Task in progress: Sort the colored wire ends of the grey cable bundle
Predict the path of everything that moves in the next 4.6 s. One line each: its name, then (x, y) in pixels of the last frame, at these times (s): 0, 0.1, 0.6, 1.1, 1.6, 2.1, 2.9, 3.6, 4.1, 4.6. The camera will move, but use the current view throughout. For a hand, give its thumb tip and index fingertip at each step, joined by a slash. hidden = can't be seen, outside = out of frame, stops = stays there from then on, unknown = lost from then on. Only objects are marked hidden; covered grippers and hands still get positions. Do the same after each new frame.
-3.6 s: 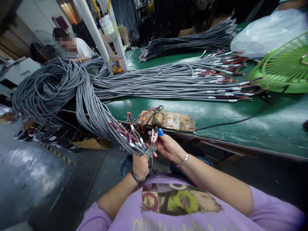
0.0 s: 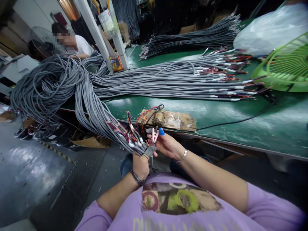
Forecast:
left hand: (153, 145)/(155, 154) (153, 144)/(155, 154) (153, 145)/(156, 154) (153, 145)/(155, 155) (152, 148)/(154, 156) (154, 152)/(155, 156) (154, 149)/(155, 153) (152, 144)/(154, 151) (152, 148)/(155, 154) (152, 150)/(154, 157)
right hand: (158, 130)/(148, 133) (159, 130)/(148, 133) (159, 126)/(150, 134) (159, 127)/(149, 134) (162, 128)/(153, 137) (156, 151)/(157, 152) (159, 128)/(154, 137) (157, 128)/(155, 134) (156, 139)/(152, 144) (150, 146)/(153, 150)

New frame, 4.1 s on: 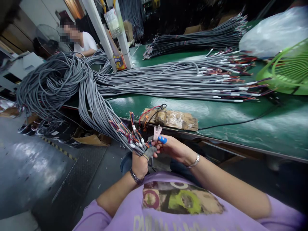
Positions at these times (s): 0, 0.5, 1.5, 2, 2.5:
right hand: (158, 137)/(154, 142) (152, 143)/(155, 148) unknown

